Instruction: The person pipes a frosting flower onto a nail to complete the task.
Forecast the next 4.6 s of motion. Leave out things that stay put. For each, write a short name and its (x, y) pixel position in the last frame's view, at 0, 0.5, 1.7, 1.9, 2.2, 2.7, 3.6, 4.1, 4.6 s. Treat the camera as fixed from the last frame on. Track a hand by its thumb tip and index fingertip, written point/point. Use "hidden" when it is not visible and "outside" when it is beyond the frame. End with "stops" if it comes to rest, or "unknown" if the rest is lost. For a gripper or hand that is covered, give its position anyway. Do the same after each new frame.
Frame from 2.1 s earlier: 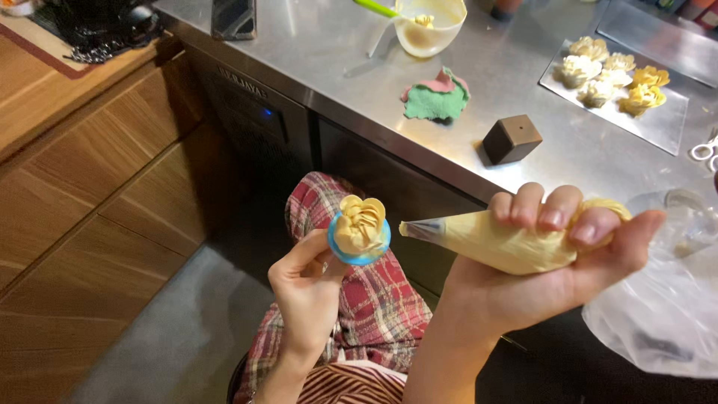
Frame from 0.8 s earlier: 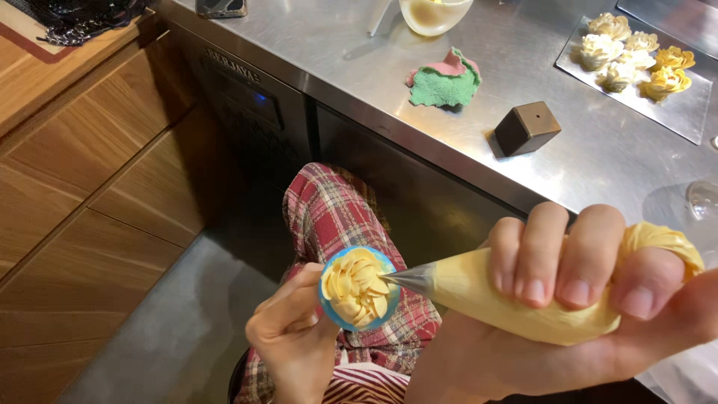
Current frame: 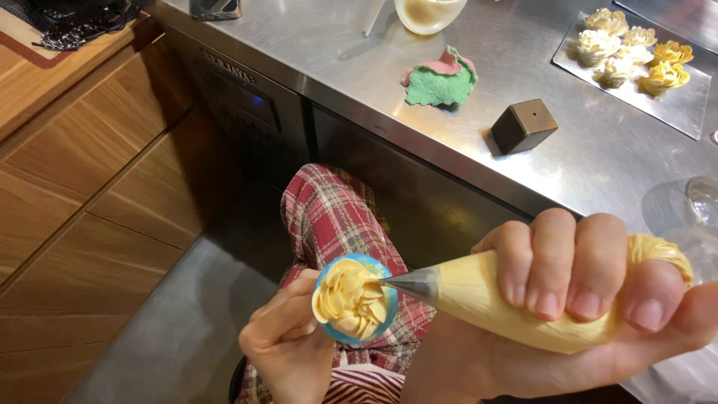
blue flower nail with yellow frosting flower: (353, 299) (352, 302) (338, 310) (341, 313) (345, 316) (351, 319) stops
piping bag of yellow frosting: (538, 296) (530, 294) (526, 282) (521, 287) (528, 292) (535, 293) (536, 298) (533, 299) (527, 295)
left hand: (357, 304)/(338, 307) (348, 318)/(338, 311) (332, 323)/(326, 321) (337, 317)/(329, 320) (339, 323)/(329, 330) (345, 334)/(339, 329) (343, 339)/(334, 336) (339, 337)/(331, 339) (337, 344)/(327, 340)
right hand: (716, 302)/(632, 333) (708, 300)/(619, 326) (702, 237)/(630, 278) (705, 234)/(626, 278) (712, 244)/(632, 289) (715, 249)/(652, 289) (707, 260)/(650, 300) (705, 265)/(644, 306) (703, 265)/(631, 302)

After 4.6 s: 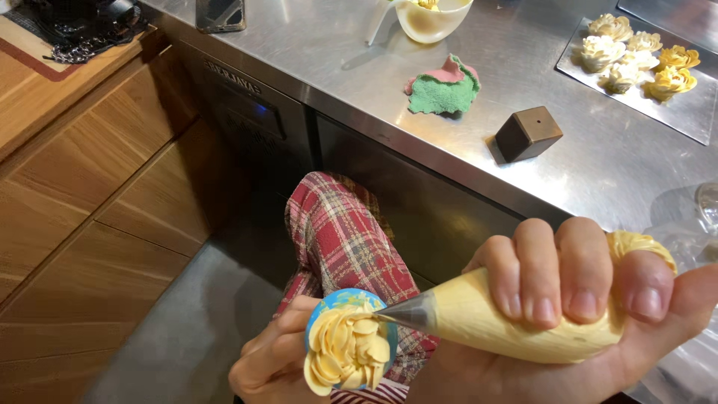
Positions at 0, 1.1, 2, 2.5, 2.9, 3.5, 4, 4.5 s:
piping bag of yellow frosting: (531, 313) (538, 314) (543, 316) (538, 316) (533, 315) (522, 310) (519, 309) (512, 307)
left hand: (340, 359)/(330, 354) (346, 378)/(329, 361) (335, 381)/(332, 357) (330, 393)/(329, 352) (347, 388)/(329, 360) (329, 375)/(323, 354) (331, 363)/(324, 354) (333, 363)/(322, 353)
right hand: (711, 284)/(636, 324) outside/(656, 315) outside/(673, 320) outside/(663, 324) (717, 278)/(655, 325) (707, 277)/(636, 312) (703, 278)/(627, 313) (691, 271)/(607, 306)

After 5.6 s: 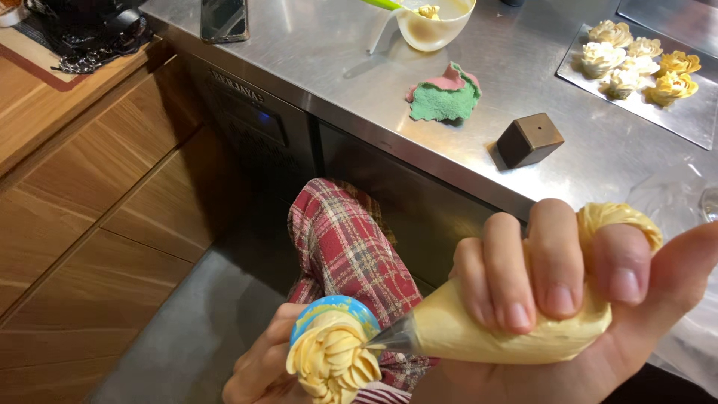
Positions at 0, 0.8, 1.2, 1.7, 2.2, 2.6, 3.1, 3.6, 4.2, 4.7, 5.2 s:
left hand: (321, 381)/(325, 359) (323, 386)/(330, 355) (321, 392)/(322, 366) (305, 390)/(323, 358) (314, 384)/(326, 356) (309, 384)/(321, 359) (315, 371)/(314, 351) (303, 394)/(271, 349) (314, 394)/(320, 366) (295, 389)/(318, 365) (308, 377)/(316, 369)
right hand: (712, 246)/(619, 307) (708, 265)/(647, 309) (707, 267)/(647, 310) (711, 271)/(638, 310) (699, 271)/(623, 309) (695, 267)/(622, 317) (709, 248)/(614, 302) outside/(625, 311) (711, 264)/(643, 312) (713, 270)/(646, 312) (712, 271)/(638, 309)

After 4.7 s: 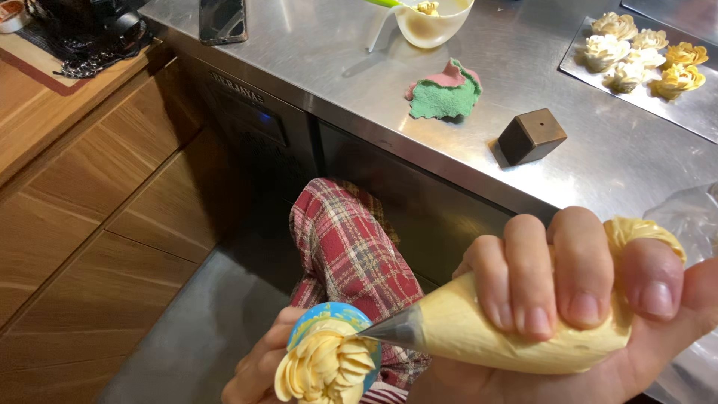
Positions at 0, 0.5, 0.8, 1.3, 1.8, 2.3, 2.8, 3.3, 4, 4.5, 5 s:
blue flower nail with yellow frosting flower: (329, 355) (329, 356) (331, 356) (335, 357) (336, 356) (334, 357) (324, 339) (341, 317) (338, 345) (341, 347) (347, 353)
piping bag of yellow frosting: (527, 322) (521, 320) (520, 319) (514, 316) (511, 313) (508, 316) (553, 335) (562, 338) (561, 377) (539, 366) (554, 356)
left hand: (294, 393)/(318, 367) (307, 380)/(316, 372) (304, 390)/(327, 357) (314, 390)/(325, 361) (315, 393)/(323, 363) (312, 393)/(320, 368) (326, 380)/(293, 330) (339, 338)/(316, 312) (334, 356)/(321, 348) (339, 355)/(334, 346) (345, 389)/(334, 359)
right hand: (717, 272)/(646, 317) (717, 273)/(638, 313) (713, 275)/(636, 314) (701, 274)/(622, 306) (700, 272)/(618, 309) (697, 277)/(607, 309) outside/(675, 350) outside/(669, 353) outside outside outside

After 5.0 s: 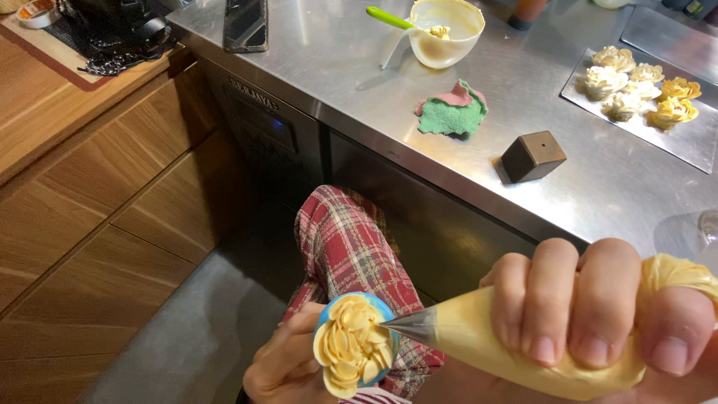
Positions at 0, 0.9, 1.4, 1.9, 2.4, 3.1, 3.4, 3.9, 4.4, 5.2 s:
blue flower nail with yellow frosting flower: (355, 341) (351, 347) (351, 348) (339, 344) (345, 343) (360, 347) (358, 348) (358, 352) (358, 351) (350, 352)
piping bag of yellow frosting: (550, 337) (530, 329) (523, 326) (522, 327) (532, 325) (543, 317) (547, 322) (550, 337) (544, 332) (531, 329)
left hand: (353, 373)/(342, 348) (345, 385)/(337, 357) (344, 390)/(335, 353) (339, 365)/(329, 357) (335, 359)/(338, 348) (344, 369)/(352, 354) (342, 377)/(351, 359) (341, 384)/(358, 354) (342, 379)/(356, 358) (336, 387)/(349, 355)
right hand: (713, 335)/(660, 375) (704, 314)/(628, 350) (682, 308)/(615, 344) (684, 320)/(613, 348) outside/(635, 333) outside/(656, 320) outside/(661, 330) (717, 309)/(667, 352) (712, 304)/(651, 343) (703, 300)/(634, 337)

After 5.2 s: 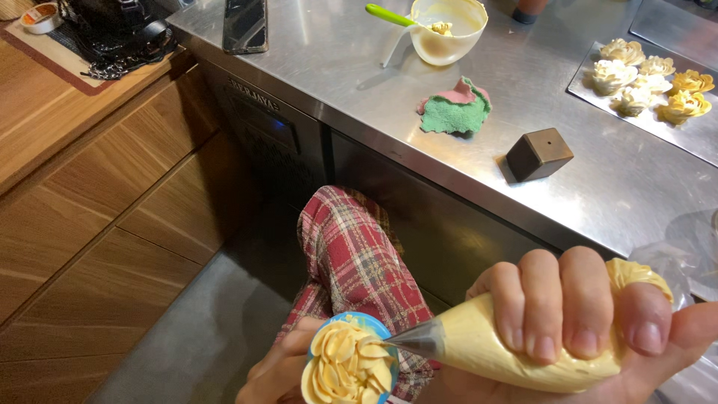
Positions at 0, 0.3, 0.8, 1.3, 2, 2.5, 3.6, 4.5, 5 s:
blue flower nail with yellow frosting flower: (350, 360) (336, 355) (337, 345) (344, 352) (354, 353) (353, 355) (351, 355) (339, 346) (326, 265)
piping bag of yellow frosting: (535, 340) (536, 343) (531, 323) (539, 325) (552, 326) (547, 328) (526, 322) (550, 324) (524, 244)
left hand: (335, 397)/(349, 363) (316, 395)/(312, 332) (332, 366)/(330, 349) (351, 391)/(336, 345) (342, 385)/(351, 353) (340, 381)/(348, 364) (332, 388)/(346, 358) (338, 397)/(307, 350) (333, 279)/(311, 261)
right hand: outside/(644, 353) outside/(640, 361) outside/(627, 319) outside/(638, 323) outside/(664, 332) outside/(662, 334) outside/(621, 328) outside/(650, 329) (713, 212)/(617, 215)

